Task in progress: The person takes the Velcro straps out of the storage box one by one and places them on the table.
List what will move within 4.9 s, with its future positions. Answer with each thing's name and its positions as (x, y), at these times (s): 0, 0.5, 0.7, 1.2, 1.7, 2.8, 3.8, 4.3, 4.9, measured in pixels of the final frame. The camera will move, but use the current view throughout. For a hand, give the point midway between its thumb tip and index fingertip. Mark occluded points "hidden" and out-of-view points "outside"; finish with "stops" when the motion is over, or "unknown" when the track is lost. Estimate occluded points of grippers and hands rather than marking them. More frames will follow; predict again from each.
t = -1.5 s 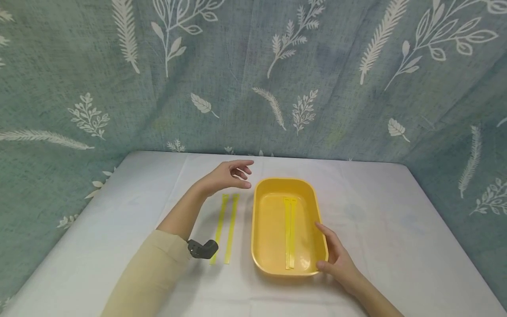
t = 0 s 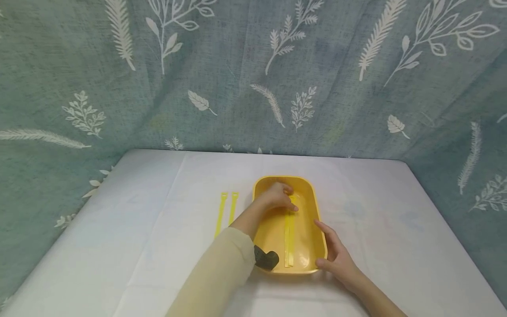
yellow Velcro strap: (292, 231) (291, 231) (296, 228) (302, 224) (301, 211) (291, 190) (254, 193) (228, 205) (204, 223)
left hand: (286, 200) (285, 207) (289, 202) (291, 197) (295, 181) (284, 167) (250, 170) (224, 181) (203, 200)

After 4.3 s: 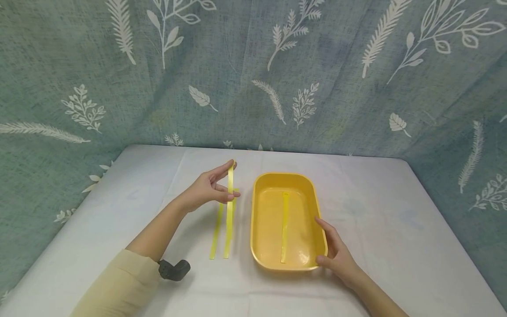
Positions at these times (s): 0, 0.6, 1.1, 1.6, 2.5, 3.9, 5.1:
yellow Velcro strap: (230, 202) (205, 220) (202, 222) (201, 222) (204, 222) hidden (205, 222)
left hand: (226, 178) (204, 197) (201, 205) (199, 205) (202, 207) (263, 175) (278, 200)

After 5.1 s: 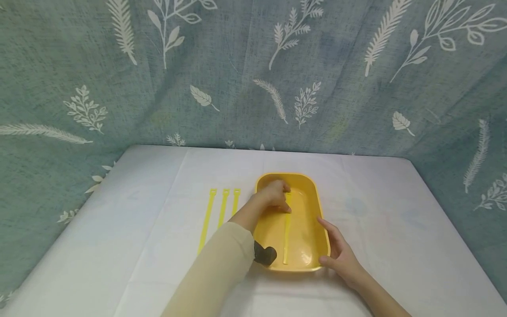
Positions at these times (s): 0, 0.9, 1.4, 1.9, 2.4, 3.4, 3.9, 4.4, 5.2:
yellow Velcro strap: (287, 227) (287, 220) (290, 212) (295, 203) (286, 193) (243, 186) (210, 198) (193, 218) (190, 222)
left hand: (280, 200) (289, 195) (292, 189) (294, 178) (283, 168) (238, 162) (207, 173) (192, 193) (192, 200)

